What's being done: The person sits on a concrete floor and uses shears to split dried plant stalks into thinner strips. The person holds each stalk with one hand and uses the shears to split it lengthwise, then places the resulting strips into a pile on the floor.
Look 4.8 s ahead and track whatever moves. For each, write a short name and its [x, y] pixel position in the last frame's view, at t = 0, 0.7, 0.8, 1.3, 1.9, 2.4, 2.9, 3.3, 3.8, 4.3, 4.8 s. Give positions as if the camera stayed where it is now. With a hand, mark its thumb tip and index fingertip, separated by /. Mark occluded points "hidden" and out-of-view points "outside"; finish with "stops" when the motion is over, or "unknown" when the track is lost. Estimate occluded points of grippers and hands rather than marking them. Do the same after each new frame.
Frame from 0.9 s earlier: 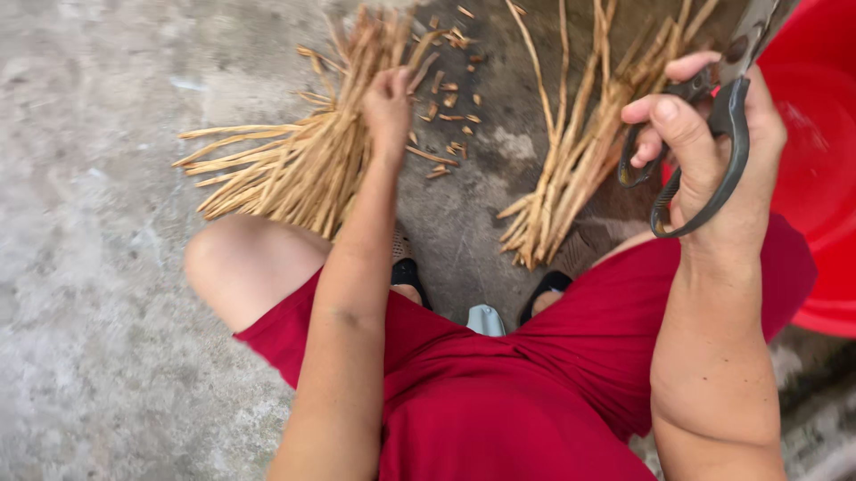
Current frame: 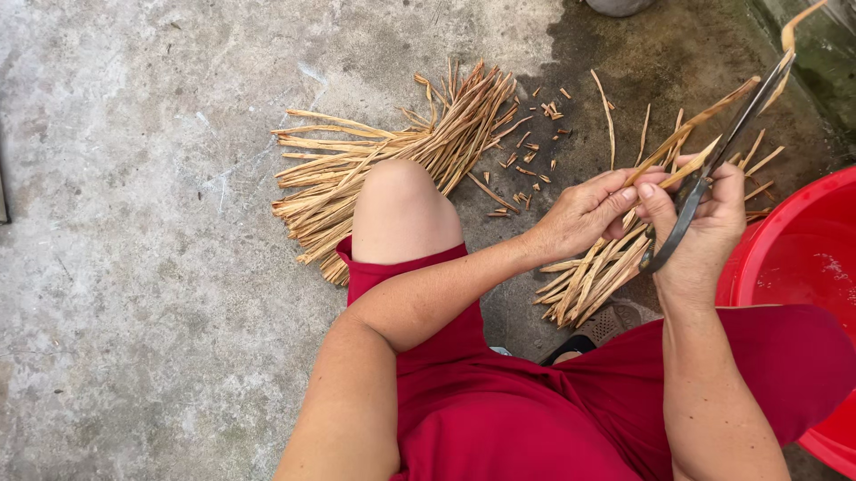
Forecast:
dark metal shears: [709, 167] [690, 210] [695, 209] [702, 214] [691, 206] [746, 190] [680, 186] [733, 193] [741, 194] [718, 184] [696, 175]
pair of dried plant stalks: [669, 160] [597, 135] [601, 143] [605, 165] [544, 113] [538, 125] [543, 143] [537, 151] [532, 167] [563, 122] [672, 162]
left hand: [635, 191]/[656, 172] [587, 149]/[604, 134] [593, 157]/[610, 142] [598, 174]/[614, 165] [540, 121]/[564, 121] [530, 135]/[551, 140] [532, 151]/[553, 158] [528, 159]/[545, 166] [525, 170]/[543, 180] [558, 140]/[581, 137] [593, 146]/[591, 138]
right hand: [646, 184]/[682, 169] [641, 228]/[682, 185] [640, 230]/[679, 190] [654, 228]/[680, 210] [672, 207]/[656, 189] [718, 190]/[701, 171] [666, 193]/[643, 173] [697, 197]/[698, 170] [702, 206]/[698, 186] [651, 201]/[681, 170] [634, 183]/[662, 163]

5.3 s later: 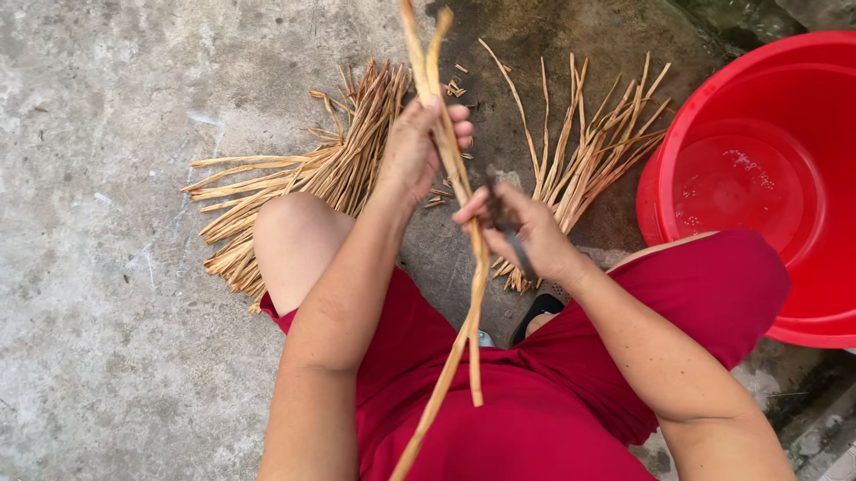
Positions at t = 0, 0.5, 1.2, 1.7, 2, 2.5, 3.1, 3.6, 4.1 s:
dark metal shears: [500, 220] [460, 274] [525, 155] [526, 153] [522, 152] [557, 148] [584, 127] [585, 128] [516, 157]
pair of dried plant stalks: [457, 174] [433, 189] [477, 205] [487, 210] [482, 208] [476, 220] [506, 176] [498, 192] [481, 184]
left hand: [430, 95]/[449, 89] [409, 63]/[420, 49] [473, 128]/[482, 117] [492, 138]/[502, 134] [487, 133]/[497, 131] [496, 142]/[500, 108] [509, 147]/[517, 132] [516, 161]/[519, 150] [481, 134]/[476, 132]
right hand: [476, 231]/[470, 208] [469, 287]/[454, 264] [490, 194]/[526, 140] [485, 184]/[525, 139] [489, 180]/[513, 154] [509, 166]/[536, 135] [534, 145]/[561, 113] [534, 143]/[558, 111] [482, 203]/[519, 141]

